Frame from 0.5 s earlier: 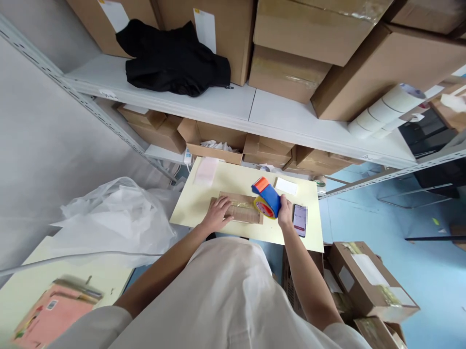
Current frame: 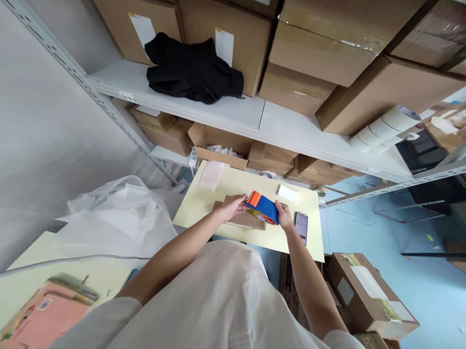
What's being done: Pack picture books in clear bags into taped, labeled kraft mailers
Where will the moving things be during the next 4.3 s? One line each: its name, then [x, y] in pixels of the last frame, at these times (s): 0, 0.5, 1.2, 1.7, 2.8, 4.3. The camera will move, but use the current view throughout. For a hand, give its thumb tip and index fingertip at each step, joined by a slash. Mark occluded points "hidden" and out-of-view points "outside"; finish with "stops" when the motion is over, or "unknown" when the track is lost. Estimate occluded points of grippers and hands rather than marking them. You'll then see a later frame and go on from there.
small brown cardboard box with white label: [242, 215] [242, 215] [242, 215] [242, 215] [239, 213] [242, 199]
blue and orange tape dispenser: [263, 207] [262, 209] [262, 209] [258, 207] [256, 207] [281, 201]
left hand: [245, 195]/[248, 199] [246, 196]/[247, 200] [249, 196]/[251, 203] [245, 198]/[248, 203] [225, 205]/[225, 205] [263, 218]/[265, 199]
right hand: [275, 200]/[276, 212] [276, 202]/[278, 214] [275, 203]/[278, 214] [272, 202]/[277, 214] [265, 206]/[275, 216] [277, 208]/[279, 213]

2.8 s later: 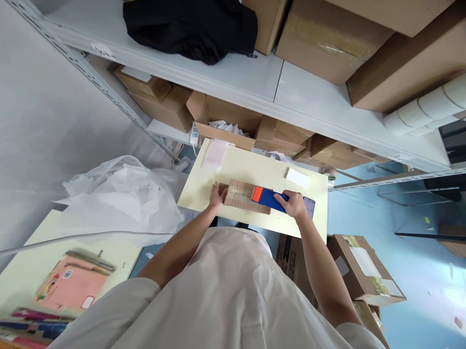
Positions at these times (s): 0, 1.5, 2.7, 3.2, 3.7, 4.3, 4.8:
small brown cardboard box with white label: [245, 197] [249, 183] [247, 185] [246, 187] [248, 192] [252, 194] [251, 195]
blue and orange tape dispenser: [268, 199] [281, 194] [288, 205] stops
left hand: [230, 188]/[230, 188] [270, 204]/[273, 183] [226, 178]/[221, 170] [225, 177]/[230, 176] [238, 193]/[232, 177] [227, 185]/[227, 185] [233, 186]/[233, 182]
right hand: [275, 194]/[285, 204] [285, 193]/[287, 198] [282, 213]/[285, 210] [263, 199]/[269, 188] [266, 199]/[272, 191] [279, 205]/[281, 198] [273, 206]/[272, 206]

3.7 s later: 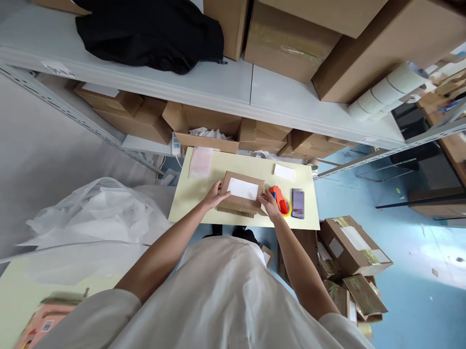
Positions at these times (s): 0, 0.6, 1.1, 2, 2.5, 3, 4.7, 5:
small brown cardboard box with white label: [241, 194] [245, 195] [244, 196] [242, 190] [245, 182] stops
pink item in clear bag: [201, 162] [201, 162] [201, 162] [201, 162] [201, 162] [202, 160] [242, 186] [242, 186]
left hand: [231, 197]/[222, 181] [219, 190]/[219, 190] [225, 190]/[224, 186] [231, 204]/[222, 181] [231, 197]/[219, 180] [203, 171]/[189, 166] [225, 182]/[214, 170] [229, 203]/[227, 187]
right hand: [259, 197]/[263, 189] [272, 200]/[273, 194] [267, 203]/[266, 203] [255, 208]/[262, 178] [252, 195]/[270, 181] [252, 195]/[269, 183] unknown

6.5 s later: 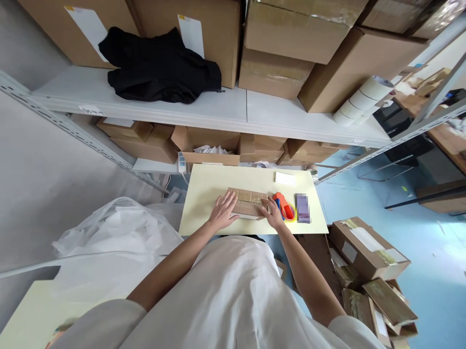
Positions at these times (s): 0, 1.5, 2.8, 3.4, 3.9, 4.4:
small brown cardboard box with white label: [246, 204] [244, 209] [245, 205] [246, 205] [244, 200] [230, 198]
blue and orange tape dispenser: [283, 207] [260, 198] [266, 202] [265, 200] [282, 197] [265, 196]
left hand: [237, 214]/[237, 198] [246, 189]/[249, 193] [226, 196]/[226, 196] [240, 216]/[245, 188] [238, 213]/[239, 187] [260, 207]/[255, 187]
right hand: [264, 207]/[264, 201] [266, 188]/[273, 199] [271, 194]/[281, 203] [271, 192]/[280, 202] [285, 189]/[293, 197] [268, 188]/[275, 196]

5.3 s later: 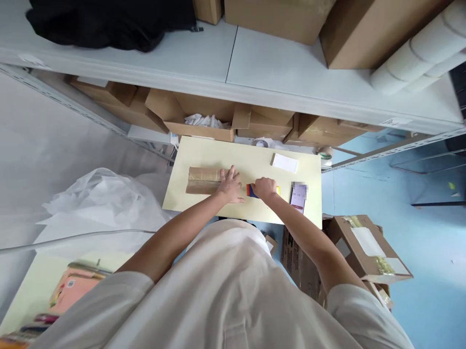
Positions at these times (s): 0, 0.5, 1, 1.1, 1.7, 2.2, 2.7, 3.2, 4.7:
small brown cardboard box with white label: [211, 181] [211, 182] [210, 184] [213, 189] [210, 187] [218, 178] [226, 175] [239, 169] [231, 180]
blue and orange tape dispenser: [265, 189] [272, 192] [270, 196] [270, 196] [270, 196] [270, 196] [271, 193] [274, 189] [237, 211]
left hand: [244, 201]/[243, 187] [193, 183]/[185, 174] [199, 196]/[198, 182] [198, 192]/[198, 182] [198, 185]/[199, 179] [200, 176]/[198, 170] [239, 183]/[237, 165] [273, 171]/[269, 173] [237, 182]/[239, 172]

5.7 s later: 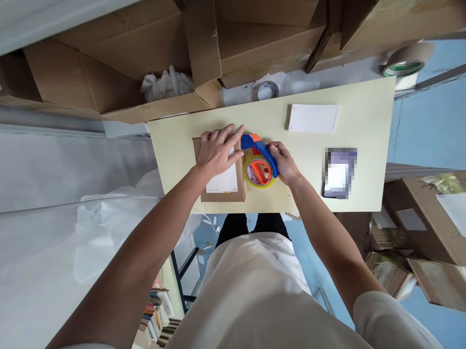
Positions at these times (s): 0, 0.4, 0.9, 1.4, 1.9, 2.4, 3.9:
small brown cardboard box with white label: [220, 170] [220, 177] [214, 187] [209, 177] [198, 179] [198, 176] [196, 189]
blue and orange tape dispenser: [259, 161] [260, 162] [263, 215] [261, 182] [263, 169] [244, 198] [259, 198]
left hand: [240, 152]/[242, 128] [240, 153]/[245, 133] [243, 156]/[245, 138] [221, 154]/[206, 124] [229, 162]/[224, 133] [225, 158]/[216, 130] [240, 175]/[239, 150]
right hand: [271, 142]/[267, 147] [265, 176]/[268, 147] [267, 229]/[269, 198] [264, 197]/[267, 170] [268, 186]/[265, 161] [246, 210]/[257, 185] [260, 207]/[263, 186]

